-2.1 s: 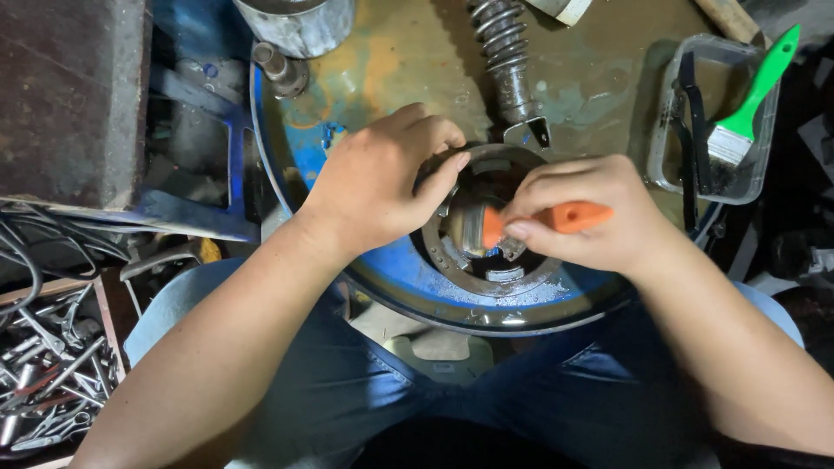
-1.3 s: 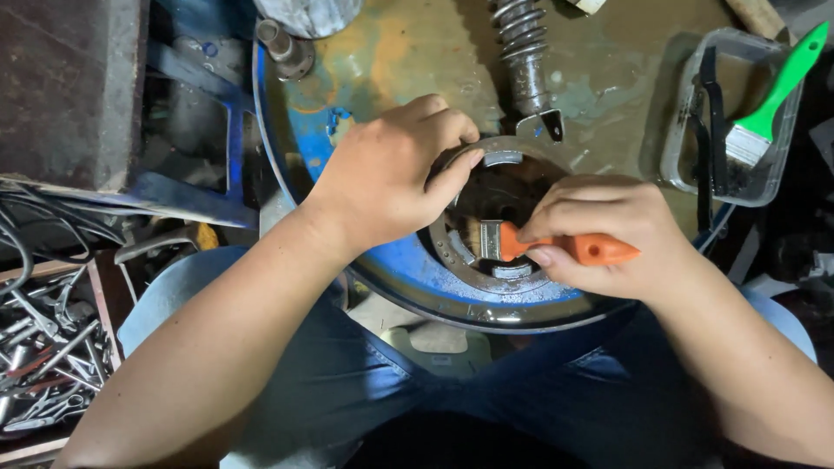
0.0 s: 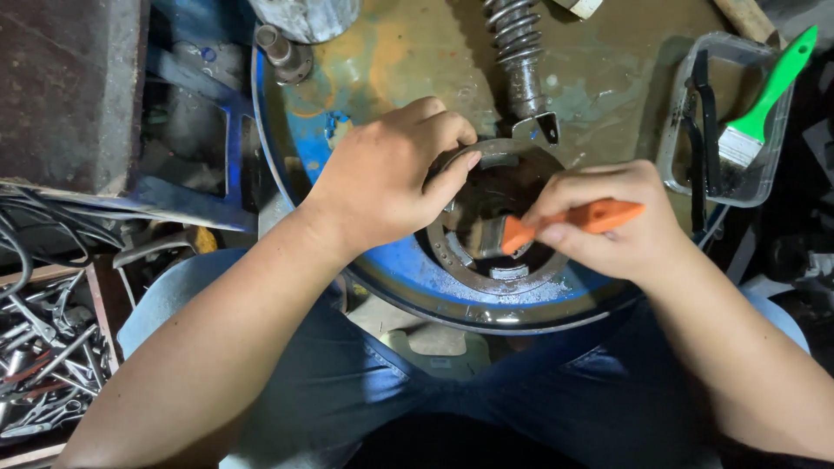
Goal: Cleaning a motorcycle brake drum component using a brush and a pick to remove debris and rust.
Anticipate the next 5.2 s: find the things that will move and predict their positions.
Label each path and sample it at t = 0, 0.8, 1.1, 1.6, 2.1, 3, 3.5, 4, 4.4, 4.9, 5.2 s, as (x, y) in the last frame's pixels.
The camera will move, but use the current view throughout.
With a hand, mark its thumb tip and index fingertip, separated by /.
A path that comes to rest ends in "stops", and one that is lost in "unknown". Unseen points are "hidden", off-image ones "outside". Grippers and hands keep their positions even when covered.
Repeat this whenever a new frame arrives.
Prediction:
orange-handled paintbrush: (537, 228) (553, 245) (578, 257) (638, 227) (665, 152) (710, 115) (724, 124) (739, 134) (725, 128) stops
thin black wire brush: (697, 175) (697, 175) (697, 175) (697, 175) (697, 175) (697, 175) (697, 175) (697, 175) (755, 183) outside (738, 188)
left hand: (471, 160)/(458, 147) (457, 133)/(457, 133) (456, 138)/(457, 131) (460, 143)/(459, 133) (461, 144)/(458, 138) (460, 148)/(458, 142) (469, 150)/(466, 150) (485, 161)/(491, 160) (469, 148)/(469, 148) stops
right hand: (534, 233)/(532, 228) (559, 236)/(545, 238) (573, 254)/(570, 260) (653, 198)/(630, 218) (675, 114)/(668, 150) (742, 81)/(717, 117) unknown

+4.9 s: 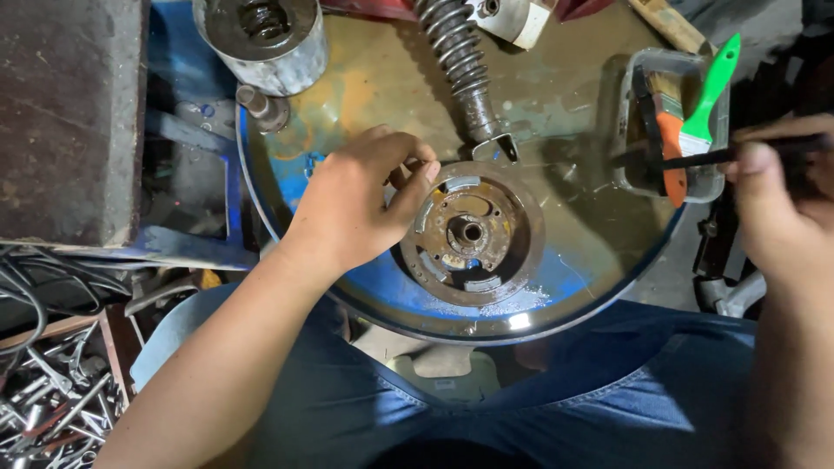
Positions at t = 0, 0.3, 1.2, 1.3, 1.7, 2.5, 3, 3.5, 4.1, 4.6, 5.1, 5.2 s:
thin black wire brush: (723, 155) (610, 190) (522, 187) (535, 156) (527, 159) (510, 165) (517, 170) (514, 199) (535, 191) (483, 199) (496, 176) (497, 178)
left hand: (428, 173)/(428, 177) (433, 175)/(432, 177) (428, 182)/(430, 180) (428, 184)/(429, 181) (425, 182)/(427, 181) (419, 188)/(419, 183) (418, 190)/(417, 187) stops
right hand: (746, 146)/(743, 141) (667, 152)/(655, 161) (534, 139)/(531, 160) (551, 115)/(547, 134) (533, 122)/(542, 136) (514, 133)/(520, 134) (524, 118)/(523, 138) (520, 146)/(519, 167) (554, 139)/(546, 161) (515, 171)/(500, 182) (532, 151)/(516, 161) (533, 154)/(517, 162)

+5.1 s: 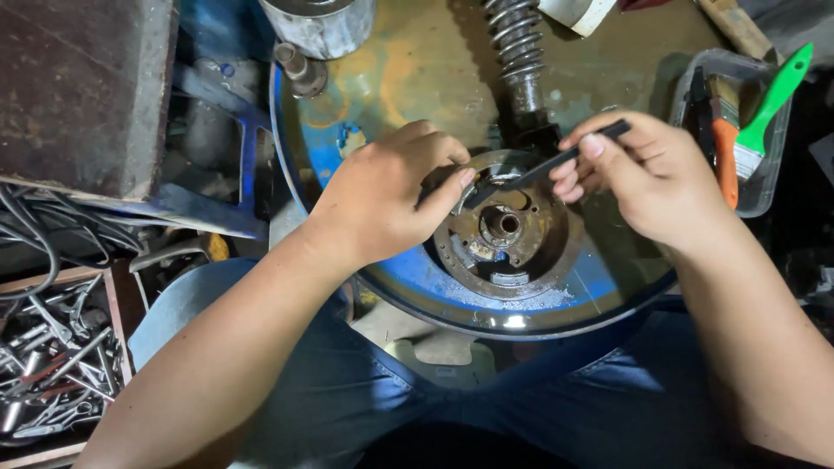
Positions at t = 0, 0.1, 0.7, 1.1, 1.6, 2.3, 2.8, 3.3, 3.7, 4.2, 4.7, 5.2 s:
thin black wire brush: (545, 167) (545, 170) (544, 167) (532, 180) (527, 185) (526, 185) (525, 187) (540, 175) (537, 178) (552, 161) (523, 194) (551, 164)
left hand: (465, 179)/(458, 167) (465, 178)/(458, 168) (465, 179)/(462, 167) (464, 180)/(462, 167) (466, 183)/(461, 170) (465, 184)/(461, 171) (463, 186)/(461, 171) (490, 228)/(484, 181) (502, 247)/(490, 187) (514, 159)/(502, 134) (490, 150)/(503, 134) (491, 153)/(496, 148)
right hand: (582, 145)/(562, 153) (582, 148)/(562, 154) (582, 143)/(559, 152) (571, 148)/(548, 160) (563, 156)/(541, 167) (567, 147)/(546, 160) (558, 153)/(540, 165) (577, 154)/(560, 160) (575, 157)/(557, 165) (585, 141)/(563, 149) (557, 159)/(535, 167) (581, 149)/(563, 155)

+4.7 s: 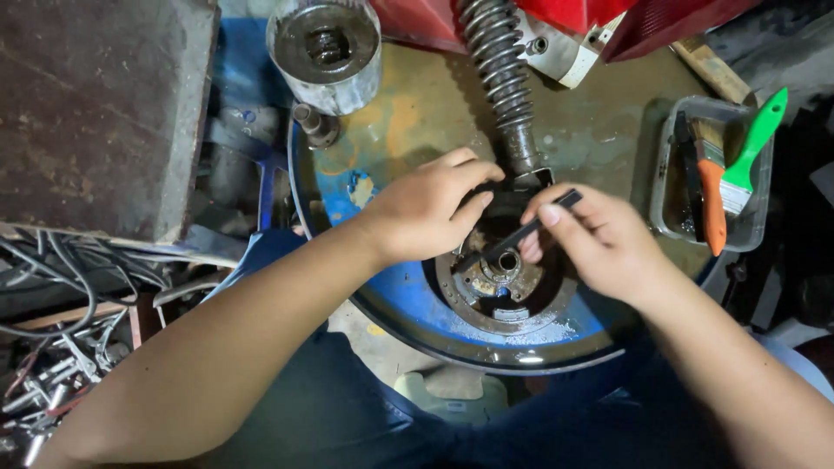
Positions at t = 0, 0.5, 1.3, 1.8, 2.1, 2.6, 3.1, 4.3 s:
thin black wire brush: (519, 233) (543, 205) (549, 194) (507, 215) (494, 225) (514, 206) (497, 238) (534, 213)
left hand: (486, 194)/(498, 178) (487, 196)/(493, 190) (489, 198)/(492, 189) (489, 196)/(492, 188) (491, 196)/(490, 191) (494, 194)/(495, 190) (487, 198)/(488, 190) (481, 193)/(484, 191)
right hand: (548, 201)/(528, 208) (570, 192)/(554, 197) (560, 186)/(561, 186) (514, 206)/(525, 185) (501, 227)/(517, 190) (514, 214)/(543, 175) (502, 237)/(524, 206) (537, 217)/(569, 188)

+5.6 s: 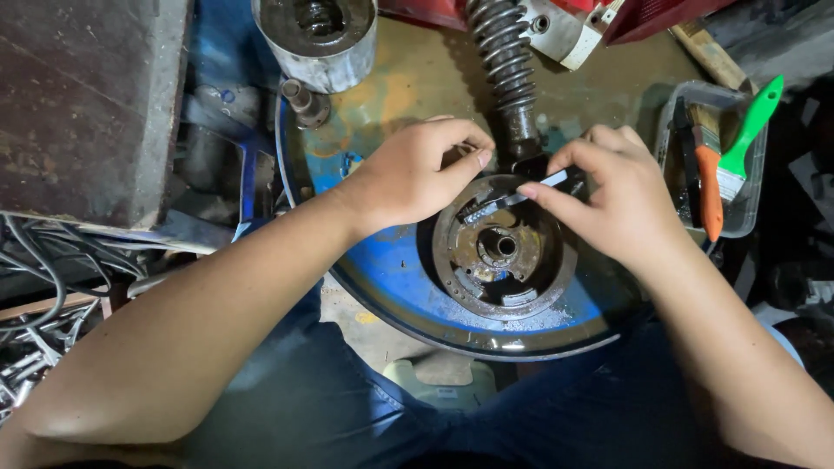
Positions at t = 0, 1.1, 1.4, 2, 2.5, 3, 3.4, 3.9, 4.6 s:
thin black wire brush: (516, 198) (505, 198) (498, 201) (467, 237) (468, 232) (494, 217) (495, 259) (550, 267) (592, 245)
right hand: (524, 198)/(551, 178) (511, 201)/(540, 179) (503, 209)/(532, 185) (480, 231)/(508, 204) (479, 232)/(505, 203) (499, 225)/(524, 197) (505, 265)/(520, 231) (555, 276)/(567, 242) (600, 260)/(615, 225)

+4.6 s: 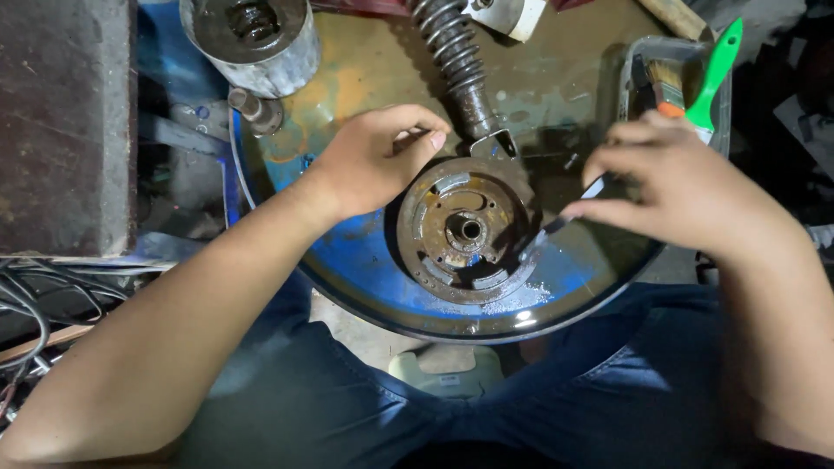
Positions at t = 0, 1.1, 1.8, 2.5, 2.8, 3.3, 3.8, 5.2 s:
thin black wire brush: (563, 219) (551, 239) (546, 243) (552, 235) (530, 266) (550, 227) (551, 209) (559, 234)
right hand: (571, 234)/(585, 195) (565, 249)/(572, 216) (560, 251)/(574, 217) (562, 244)/(576, 207) (541, 275)/(554, 236) (562, 235)/(579, 196) (561, 210)/(588, 182) (571, 235)/(590, 209)

